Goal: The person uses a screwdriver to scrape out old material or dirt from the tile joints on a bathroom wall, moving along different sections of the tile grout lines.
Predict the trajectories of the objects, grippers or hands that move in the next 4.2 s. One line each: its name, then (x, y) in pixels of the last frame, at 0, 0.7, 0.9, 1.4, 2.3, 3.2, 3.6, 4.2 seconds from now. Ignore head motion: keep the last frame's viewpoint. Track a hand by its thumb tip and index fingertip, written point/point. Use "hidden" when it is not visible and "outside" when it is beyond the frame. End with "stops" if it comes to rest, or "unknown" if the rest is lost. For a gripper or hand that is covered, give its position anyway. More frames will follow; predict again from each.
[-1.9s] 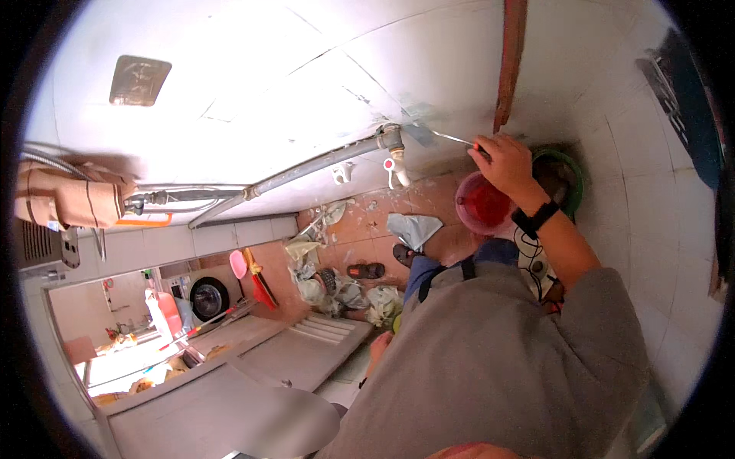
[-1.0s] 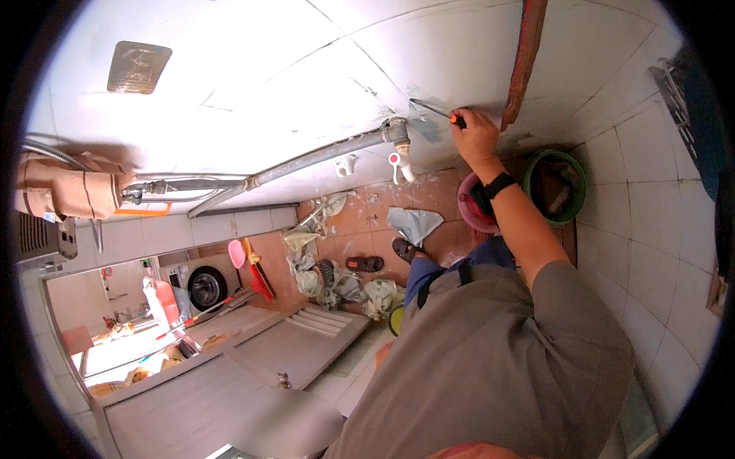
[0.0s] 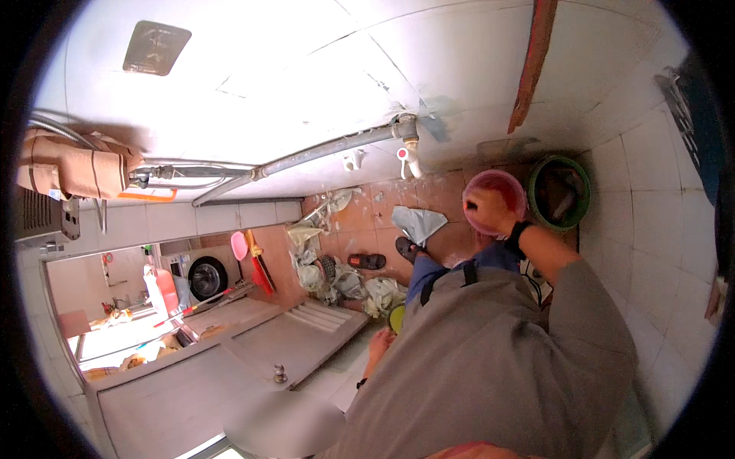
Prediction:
screwdriver with black and orange handle: (471, 205) (409, 261) (444, 221) (441, 130) (389, 117) (397, 122) (400, 125) (387, 110)
left hand: (388, 325)/(390, 323) (354, 275)/(361, 272) (349, 292)/(356, 289) (390, 305)/(395, 304) (399, 311)/(404, 314) (365, 301)/(370, 299) (351, 303)/(354, 300) (342, 290)/(342, 285)
right hand: (465, 218)/(467, 211) (429, 266)/(421, 255) (466, 231)/(457, 214) (454, 140)/(448, 125) (407, 111)/(411, 109) (377, 111)/(385, 108) (406, 142)/(411, 134) (391, 124)/(392, 105)

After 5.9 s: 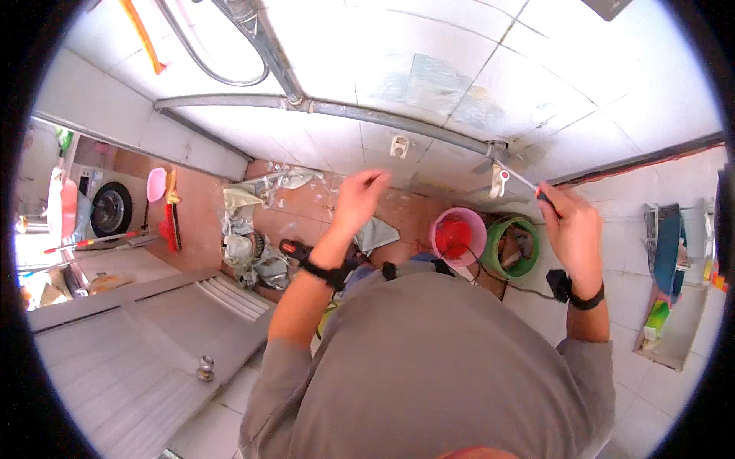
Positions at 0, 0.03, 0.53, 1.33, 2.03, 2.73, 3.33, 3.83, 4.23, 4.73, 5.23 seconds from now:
screwdriver with black and orange handle: (533, 187) (535, 195) (555, 257) (540, 236) (533, 243) (538, 243) (542, 249) (490, 126) (527, 170) (516, 203) (442, 177)
whitish piece of adhesive wall film: (479, 111) (479, 111) (479, 111) (459, 114) (467, 109) (463, 116) (458, 122) (474, 145) (517, 198) (490, 220) (291, 229)
left hand: (400, 164)/(399, 168) (413, 152)/(413, 157) (466, 86)/(467, 95) (454, 118)/(454, 118) (454, 90)/(455, 97) (446, 112)/(448, 109) (463, 133)/(461, 133) (488, 155)/(485, 150) (524, 205)/(520, 201) (499, 234)/(499, 212) (294, 258)/(294, 250)
right hand: (547, 211)/(547, 194) (548, 218)/(549, 202) (559, 272)/(565, 258) (546, 251)/(549, 236) (540, 257)/(543, 243) (546, 258)/(549, 245) (544, 260)/(547, 252) (492, 140)/(497, 146) (525, 188)/(530, 183) (500, 216)/(505, 211) (445, 185)/(436, 191)

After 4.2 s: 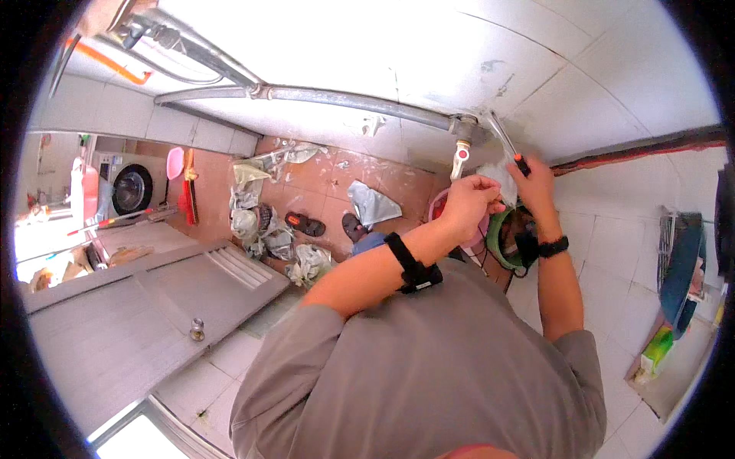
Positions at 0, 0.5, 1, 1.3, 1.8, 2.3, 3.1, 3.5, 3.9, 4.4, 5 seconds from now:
screwdriver with black and orange handle: (512, 149) (482, 187) (403, 156) (429, 136) (435, 140) (414, 138) (398, 113) (389, 118) (395, 106) (411, 148) (424, 162)
whitish piece of adhesive wall film: (497, 181) (449, 205) (271, 204) hidden hidden hidden hidden hidden hidden hidden hidden
small white scrap of film: hidden hidden hidden hidden hidden hidden hidden hidden hidden (398, 92) (323, 82)
left hand: (496, 190)/(494, 185) (457, 222)/(459, 196) (275, 232)/(277, 224) (290, 263)/(292, 260) (295, 237)/(299, 234) (407, 131)/(409, 133) (408, 120)/(415, 133) (397, 125)/(406, 137) (406, 115)/(412, 128) (401, 95)/(402, 103) (328, 85)/(332, 81)
right hand: (508, 169)/(517, 164) (458, 201)/(467, 195) (404, 164)/(398, 170) (428, 148)/(421, 154) (431, 151)/(421, 148) (419, 146)/(402, 146) (406, 138)/(397, 143) (398, 143)/(386, 147) (403, 133)/(393, 135) (419, 158)/(408, 160) (430, 175)/(421, 177)

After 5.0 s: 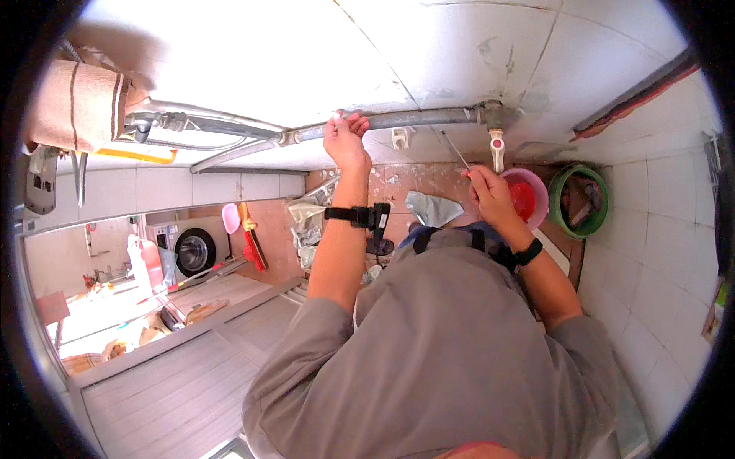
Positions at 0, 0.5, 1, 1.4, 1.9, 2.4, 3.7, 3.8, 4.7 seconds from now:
screwdriver with black and orange handle: (463, 162) (465, 173) (450, 97) (447, 85) (438, 121) (520, 178) (304, 77) (294, 73) (315, 87)
small white scrap of film: (341, 114) (373, 113) hidden hidden hidden hidden hidden hidden hidden
left hand: (347, 115)/(349, 109) (365, 126)/(374, 128) (353, 235)/(356, 235) (369, 256)/(373, 255) (379, 215)/(368, 207) (344, 85)/(327, 67) (386, 277)/(383, 273) (383, 276)/(380, 272) (368, 276)/(368, 272)
right hand: (473, 174)/(465, 177) (476, 181)/(469, 179) (479, 108)/(455, 94) (471, 100)/(444, 92) (471, 130)/(453, 118) (533, 203)/(529, 181) (308, 56)/(325, 51) (296, 55)/(312, 49) (324, 86)/(326, 78)

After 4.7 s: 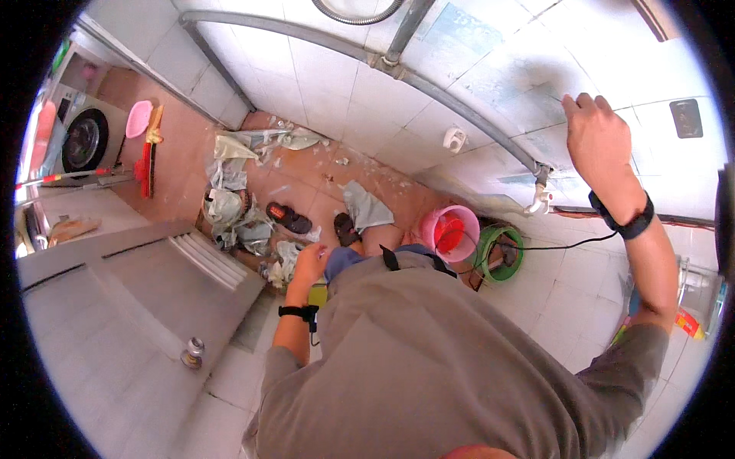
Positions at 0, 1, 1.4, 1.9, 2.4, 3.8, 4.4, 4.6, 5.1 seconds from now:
screwdriver with black and orange handle: (558, 100) (440, 115) (434, 107) (428, 104) (422, 107) (431, 100) (448, 83) (450, 91) (490, 85)
left hand: (328, 253)/(326, 248) (442, 125)/(440, 131) (438, 116)/(437, 133) (433, 118)/(431, 129) (419, 118)/(421, 131) (436, 105)/(432, 121) (449, 91)/(452, 109) (448, 97)/(453, 114) (490, 88)/(497, 108)
right hand: (580, 118)/(578, 112) (434, 138)/(422, 136) (426, 130)/(424, 123) (427, 127)/(422, 118) (421, 129)/(418, 121) (429, 118)/(426, 109) (446, 108)/(444, 98) (448, 115)/(445, 106) (503, 117)/(505, 107)

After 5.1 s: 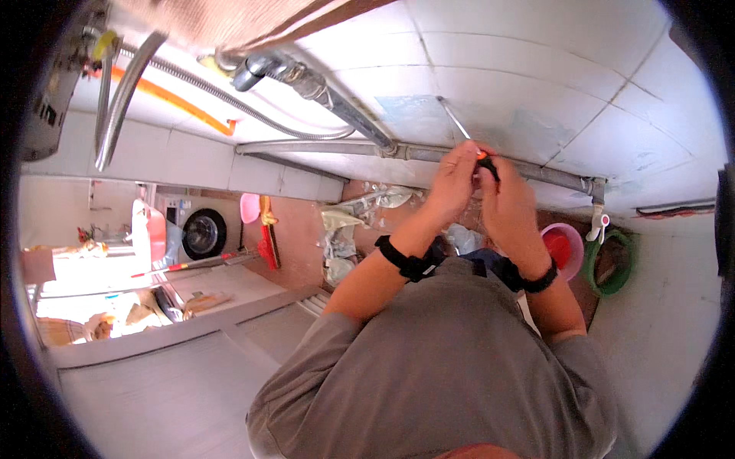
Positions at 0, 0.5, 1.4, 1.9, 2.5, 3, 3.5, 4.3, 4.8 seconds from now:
screwdriver with black and orange handle: (470, 139) (485, 126) (559, 222) (562, 211) (514, 122) (499, 116) (518, 162) (568, 224) (604, 299)
large translucent bluish sheet of wall film: (514, 124) (514, 124) (514, 124) (514, 124) (505, 123) (510, 119) (516, 129) (541, 176) (605, 237)
left hand: (472, 142)/(493, 155) (464, 150)/(468, 154) (457, 103)/(456, 101) (468, 123)/(467, 117) (482, 156)/(482, 155) (467, 111)/(481, 131) (495, 164)/(508, 175) (548, 183)/(555, 177) (592, 269)/(591, 260)
right hand: (490, 172)/(495, 155) (529, 158)/(507, 127) (566, 247)/(569, 225) (536, 199)/(544, 214) (489, 125)/(493, 137) (486, 127)/(493, 135) (513, 177)/(519, 181) (563, 233)/(566, 236) (596, 303)/(601, 304)

